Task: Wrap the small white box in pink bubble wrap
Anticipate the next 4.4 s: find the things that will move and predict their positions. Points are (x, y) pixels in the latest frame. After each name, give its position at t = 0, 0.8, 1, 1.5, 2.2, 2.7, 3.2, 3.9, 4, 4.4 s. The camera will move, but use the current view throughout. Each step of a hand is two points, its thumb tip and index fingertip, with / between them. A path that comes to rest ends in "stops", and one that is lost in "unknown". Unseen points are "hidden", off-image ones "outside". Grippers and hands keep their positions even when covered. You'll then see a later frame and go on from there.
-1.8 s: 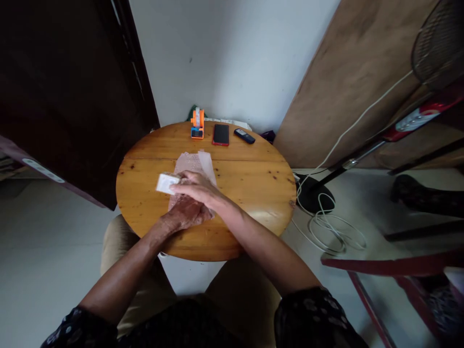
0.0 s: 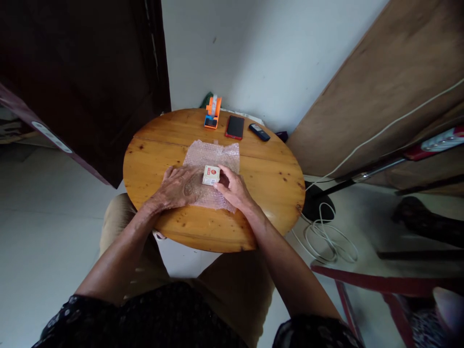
pink bubble wrap sheet: (210, 173) (211, 174) (213, 166) (214, 163) (214, 166) (214, 168) (212, 166) (209, 166) stops
left hand: (195, 195)/(198, 170) (191, 198)/(194, 203) (194, 185)/(196, 188) (209, 176)/(202, 169) (212, 172)/(203, 175) (212, 173)/(203, 174) (210, 172)/(208, 167) (185, 171)/(187, 164) (184, 171)/(182, 164) (188, 177)/(182, 178)
right hand: (215, 184)/(214, 165) (224, 177)/(227, 176) (223, 181)/(226, 176) (224, 173)/(224, 178) (221, 175)/(221, 176) (223, 174)/(227, 180) (222, 178)/(215, 173) (205, 183)/(201, 176) stops

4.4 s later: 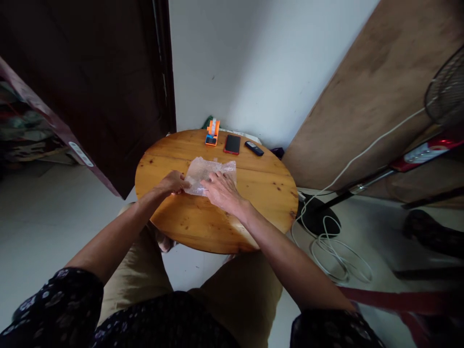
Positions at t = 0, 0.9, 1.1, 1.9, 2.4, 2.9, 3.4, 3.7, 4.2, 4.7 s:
small white box: (205, 186) (214, 185) (217, 186) hidden hidden (211, 189) (213, 190) stops
pink bubble wrap sheet: (208, 176) (221, 177) (222, 178) (215, 175) stops
left hand: (191, 186)/(186, 188) (208, 187)/(210, 188) (209, 186)/(210, 190) (213, 188)/(219, 186) (211, 183)/(215, 171) (210, 184)/(214, 171) (216, 185)/(217, 177) (212, 188)/(219, 175) (212, 190)/(225, 180) (212, 190)/(224, 185)
right hand: (206, 189)/(203, 187) (240, 195)/(244, 184) (230, 188)/(241, 180) (218, 179)/(219, 172) (213, 194)/(214, 175) (220, 188)/(218, 171) (221, 189)/(215, 170) (226, 179)/(221, 167) (225, 180)/(214, 172) (220, 167)/(223, 167)

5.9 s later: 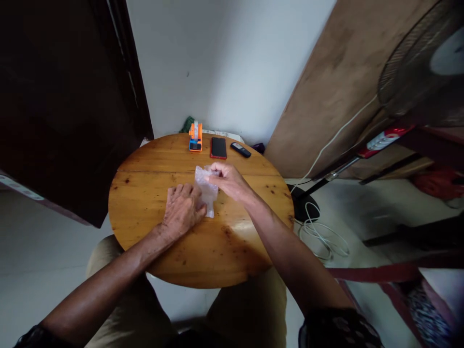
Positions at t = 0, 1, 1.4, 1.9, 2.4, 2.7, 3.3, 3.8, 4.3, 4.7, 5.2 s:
small white box: (206, 203) (201, 213) (202, 201) (201, 196) (202, 199) (203, 201) (202, 199) stops
pink bubble wrap sheet: (207, 191) (201, 213) (201, 194) (201, 192) (202, 195) (203, 196) (201, 197) stops
left hand: (202, 203)/(200, 197) (201, 214)/(210, 198) (203, 192)/(203, 192) (205, 193)/(204, 186) (205, 200)/(204, 187) (208, 202)/(206, 189) (204, 196)/(203, 190) (197, 192)/(198, 188) (202, 192)/(199, 187) (200, 190)/(196, 181) (199, 191)/(194, 176)
right hand: (205, 177)/(210, 179) (209, 215)/(202, 216) (202, 187)/(200, 181) (201, 186)/(201, 176) (208, 184)/(206, 176) (206, 181)/(207, 180) (206, 186)/(206, 188) (202, 196)/(199, 200) (205, 198)/(201, 202) (208, 198)/(200, 200) (209, 194)/(200, 193)

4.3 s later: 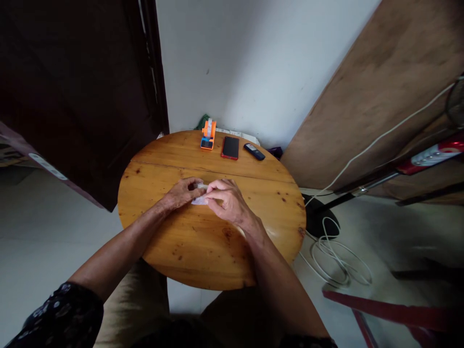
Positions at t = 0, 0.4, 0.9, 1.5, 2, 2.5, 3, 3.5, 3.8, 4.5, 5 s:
small white box: (202, 196) (202, 196) (204, 196) (205, 192) (205, 192) (204, 197) (205, 198) (205, 203) (203, 207) (205, 203) (205, 203)
left hand: (207, 190)/(205, 186) (205, 188)/(203, 179) (204, 189)/(201, 174) (196, 181)/(194, 174) (192, 180)/(192, 176) (203, 193)/(203, 182) (202, 195)/(204, 182) (205, 191)/(205, 183) (206, 198)/(211, 184) (204, 190)/(198, 192) (199, 181)/(193, 186)
right hand: (209, 196)/(204, 200) (212, 197)/(204, 198) (213, 193)/(205, 191) (224, 181)/(220, 181) (212, 195)/(210, 173) (212, 200)/(208, 187) (213, 186)/(211, 189) (224, 177)/(222, 181) (234, 170)/(231, 174) (224, 180)/(223, 178) (213, 189)/(212, 181)

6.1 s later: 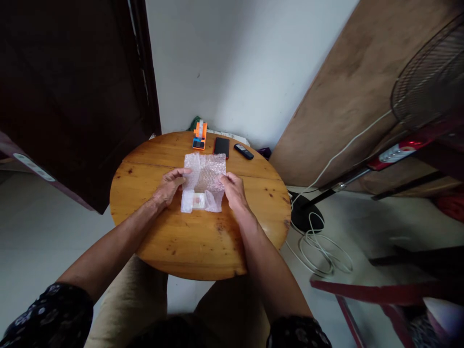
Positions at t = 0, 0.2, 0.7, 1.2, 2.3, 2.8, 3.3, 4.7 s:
small white box: (199, 200) (199, 200) (199, 200) (199, 200) (199, 200) (199, 199) (222, 179) (248, 185)
pink bubble wrap sheet: (203, 183) (203, 185) (198, 182) (197, 186) (195, 197) (191, 197) (196, 197) (196, 197)
left hand: (188, 179)/(190, 174) (189, 175)/(186, 173) (174, 178)/(174, 175) (187, 179)/(188, 181) (199, 225)/(196, 187) (205, 229)/(195, 186) (207, 230)/(196, 188) (200, 214)/(198, 194)
right hand: (217, 176)/(220, 183) (219, 175)/(220, 183) (222, 177)/(223, 185) (223, 181)/(222, 184) (224, 182)/(225, 174) (199, 195)/(196, 186) (222, 184)/(224, 174) (213, 191)/(210, 182)

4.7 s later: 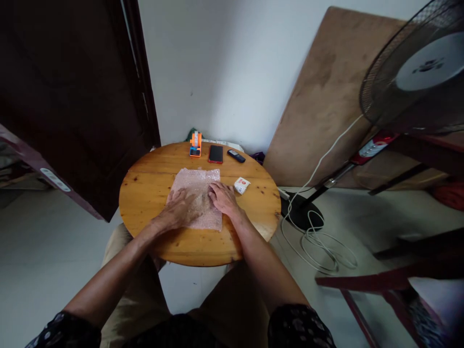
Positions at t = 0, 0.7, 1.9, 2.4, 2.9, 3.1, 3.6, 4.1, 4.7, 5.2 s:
small white box: (241, 185) (241, 185) (191, 187) (205, 189) (199, 191) (199, 192) stops
left hand: (200, 213)/(197, 196) (206, 216)/(206, 195) (217, 224)/(215, 198) (193, 197)/(194, 188) (192, 198)/(189, 182) (188, 199)/(191, 185) (191, 203)/(192, 188) (193, 200)/(197, 184) (193, 199)/(199, 186) (193, 201)/(199, 190)
right hand: (210, 193)/(208, 185) (215, 189)/(213, 184) (187, 186)/(187, 182) (204, 193)/(203, 181) (201, 200)/(199, 187) (202, 201)/(199, 187) (201, 203)/(198, 190) (201, 202)/(198, 188) (210, 221)/(204, 222) (212, 209)/(216, 218)

